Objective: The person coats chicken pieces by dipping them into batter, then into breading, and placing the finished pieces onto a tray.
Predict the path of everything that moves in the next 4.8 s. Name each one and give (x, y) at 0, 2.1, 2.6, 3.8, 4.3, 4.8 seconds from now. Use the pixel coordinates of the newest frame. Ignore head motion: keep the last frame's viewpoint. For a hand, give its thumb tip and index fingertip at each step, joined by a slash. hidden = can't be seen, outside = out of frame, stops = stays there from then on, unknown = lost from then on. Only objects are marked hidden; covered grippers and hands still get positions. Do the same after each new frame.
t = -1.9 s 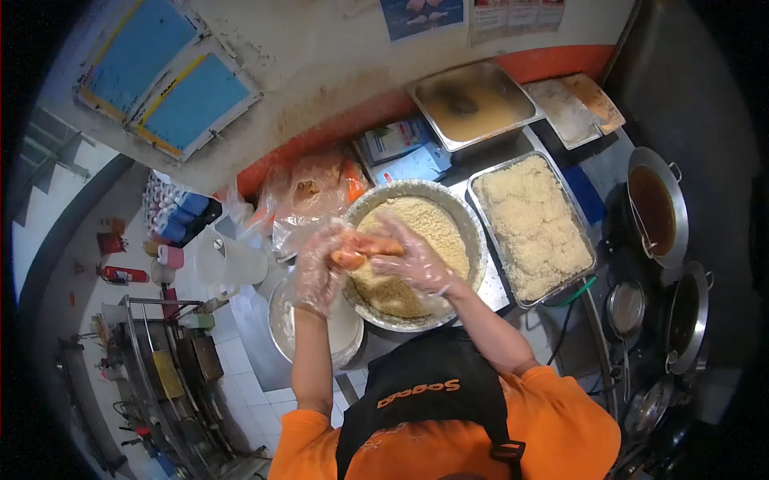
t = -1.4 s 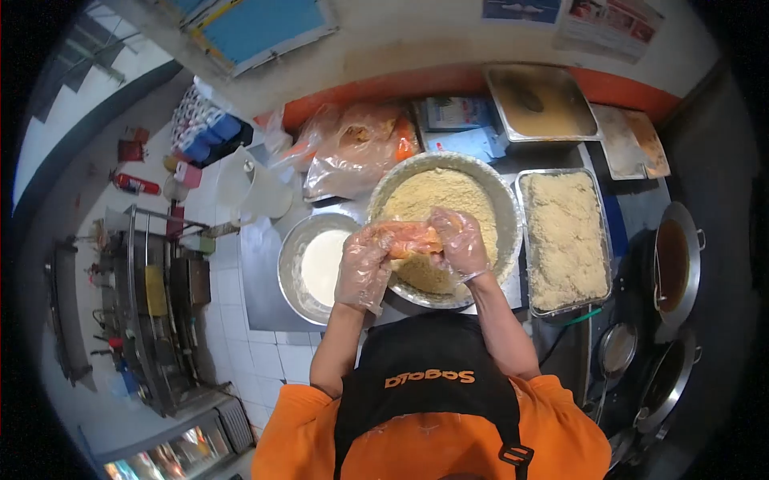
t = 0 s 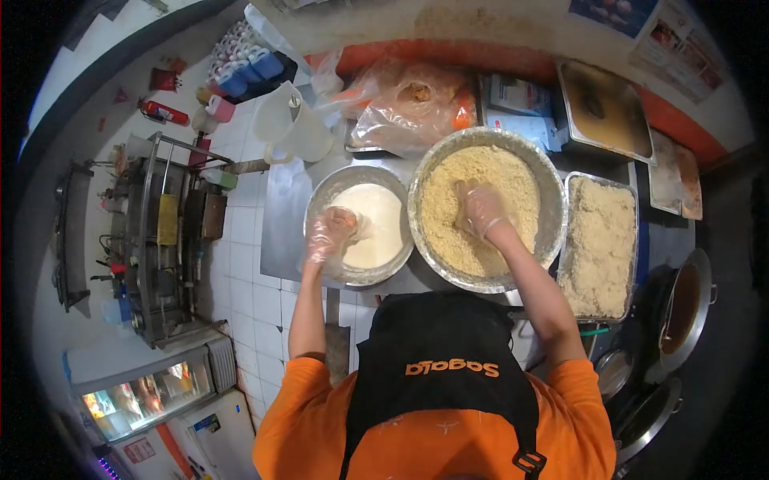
chicken piece: (351, 226) hidden (488, 177) hidden hidden (506, 184)
left hand: (353, 225)/(349, 220) (467, 206)/(478, 176) (446, 199)/(463, 168) (447, 211)/(459, 178) (448, 211)/(458, 187) (447, 220)/(458, 181)
right hand: (461, 218)/(461, 183) (492, 202)/(493, 181) (480, 190)/(495, 185) (490, 214)/(505, 198) (495, 202)/(509, 202) (526, 181)/(527, 180)

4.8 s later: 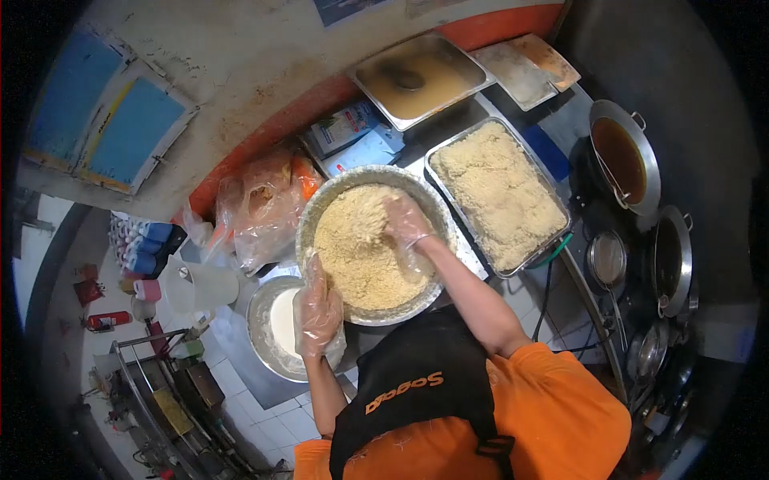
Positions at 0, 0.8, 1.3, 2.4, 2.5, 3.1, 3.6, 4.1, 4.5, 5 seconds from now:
chicken piece: (371, 216) (489, 150) hidden hidden hidden hidden hidden hidden hidden hidden
chicken piece: hidden hidden hidden (327, 286) (324, 294) (324, 301) (319, 308) stops
left hand: (333, 292)/(319, 257) (267, 283)/(251, 250) (266, 188)/(266, 178) (301, 282)/(319, 273) (303, 292)/(321, 285) (316, 312)/(311, 295) (306, 325)/(304, 306) (322, 310)/(306, 296) (319, 315)/(309, 296) (319, 324)/(314, 300)
right hand: (382, 202)/(388, 197) (489, 158)/(502, 147) (512, 177)/(520, 157) (327, 279)/(323, 268) (324, 286)/(322, 276) (321, 288)/(319, 277) (318, 283)/(317, 273) (323, 310)/(320, 286) (327, 304)/(326, 300) (326, 300)/(323, 291)

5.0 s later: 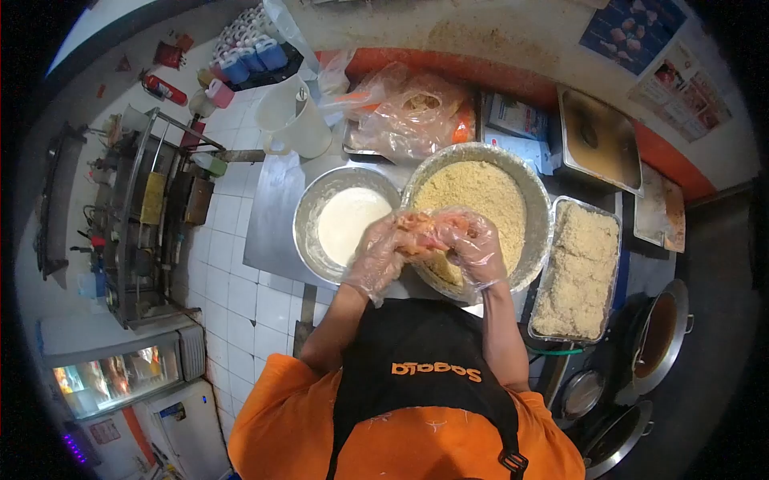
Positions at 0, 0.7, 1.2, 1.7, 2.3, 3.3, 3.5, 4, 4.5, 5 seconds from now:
chicken piece: (425, 232) (356, 224) (347, 227) (340, 220) (439, 195) hidden hidden (484, 203) hidden hidden
left hand: (412, 242)/(421, 220) (363, 239)/(355, 235) (344, 225)/(338, 224) (333, 223)/(326, 217) (433, 192)/(418, 188) (451, 204)/(468, 182) (448, 225)/(462, 203) (431, 206)/(444, 181) (429, 206)/(439, 178) (428, 220)/(436, 181)
right hand: (442, 230)/(440, 221) (476, 222)/(475, 211) (448, 222)/(456, 181) (460, 217)/(462, 178) (473, 247)/(488, 231) (464, 223)/(474, 206) (473, 231)/(479, 207) (477, 203)/(480, 199) (464, 245)/(498, 218) (456, 243)/(471, 233)

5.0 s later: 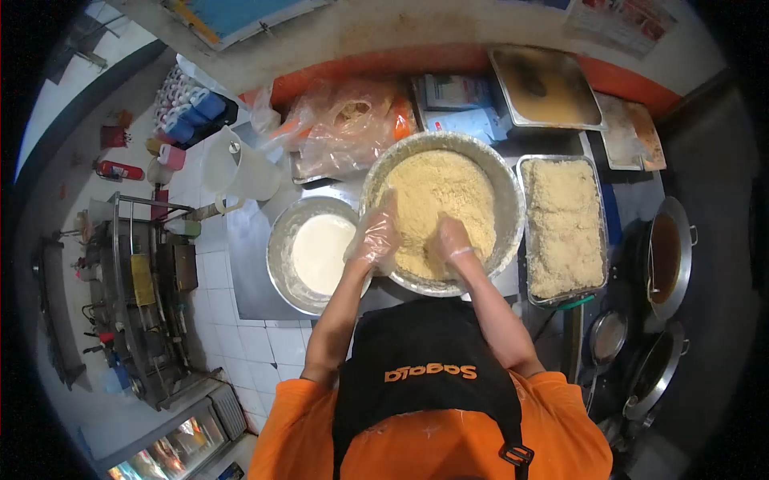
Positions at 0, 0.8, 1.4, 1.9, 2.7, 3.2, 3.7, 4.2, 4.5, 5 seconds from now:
chicken piece: hidden hidden (480, 192) (566, 231) hidden hidden hidden hidden hidden hidden
chicken piece: hidden hidden hidden hidden hidden (356, 107) (403, 207) (388, 238) (315, 255) (326, 265)
left hand: (392, 228)/(387, 188) (396, 237)/(406, 207) (363, 257)/(362, 220) (361, 247)/(359, 211) (358, 114)/(365, 100) (349, 110)/(351, 93) (394, 200)/(401, 197) (355, 242)/(363, 229) (324, 252)/(324, 246) (312, 258)/(311, 259)
right hand: (429, 239)/(441, 225) (423, 205)/(440, 205) (496, 184)/(493, 176) (583, 218)/(591, 224) (619, 238)/(629, 239) (634, 273)/(634, 265) (412, 205)/(412, 186) (415, 191)/(395, 221) (430, 191)/(407, 216) (416, 212)/(418, 183)

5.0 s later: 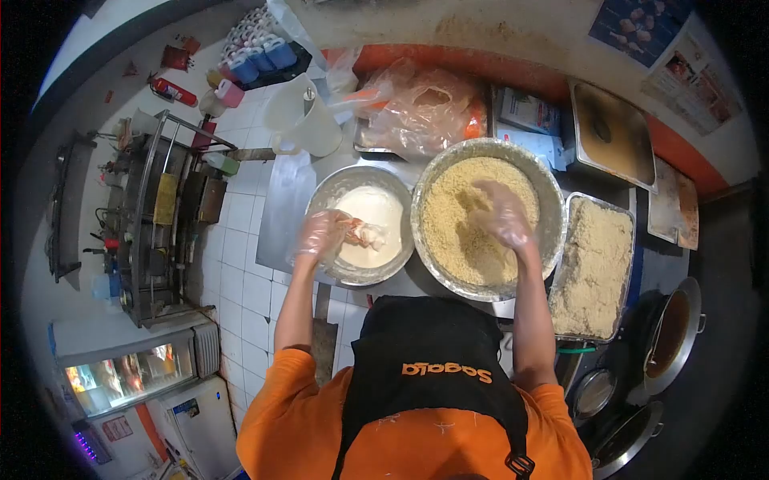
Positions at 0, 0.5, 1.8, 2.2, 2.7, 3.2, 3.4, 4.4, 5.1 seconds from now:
chicken piece: (364, 234) (350, 223) hidden hidden (499, 196) hidden hidden hidden (590, 294)
left hand: (353, 223)/(351, 225) (345, 218)/(346, 216) (452, 199)/(452, 170) (450, 231)/(462, 204) (442, 219)/(443, 180) (443, 221)/(449, 182) (443, 224)/(449, 184) (447, 239)/(468, 200) (455, 236)/(476, 196)
right hand: (471, 210)/(479, 183) (470, 232)/(474, 205) (475, 236)/(488, 228) (480, 209)/(487, 192) (489, 190)/(494, 190) (481, 247)/(501, 238) (484, 241)/(491, 240) (476, 204)/(490, 199) (607, 286)/(604, 285)

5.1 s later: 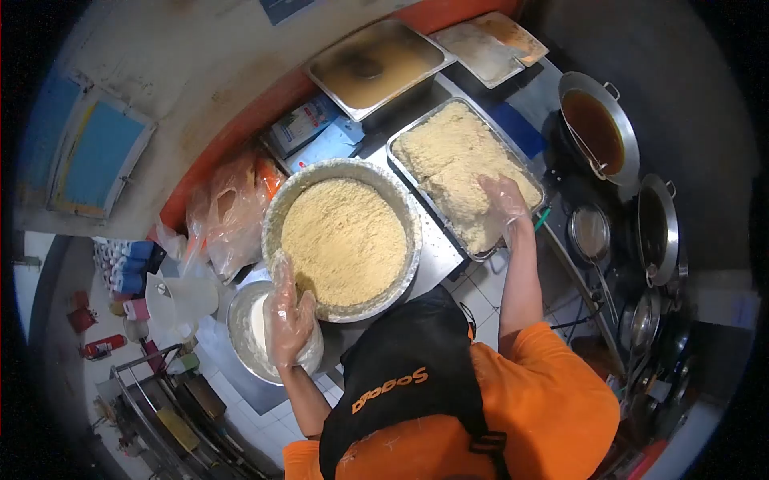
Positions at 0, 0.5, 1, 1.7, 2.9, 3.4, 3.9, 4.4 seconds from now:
chicken piece: hidden hidden hidden hidden (231, 254) (278, 305) (292, 330) (285, 324)
left hand: (307, 296)/(287, 258) (230, 245)/(221, 217) (244, 181)/(245, 177) (238, 189)/(238, 186) (228, 256)/(225, 252) (276, 328)/(270, 321) (281, 339)/(273, 326) (284, 333)/(273, 326)
right hand: (481, 178)/(481, 177) (467, 167)/(499, 156) (567, 192)/(568, 183) (566, 196)/(565, 187) (361, 212)/(353, 190) (276, 299)/(272, 292) (281, 307)/(290, 313) (276, 292)/(274, 286)

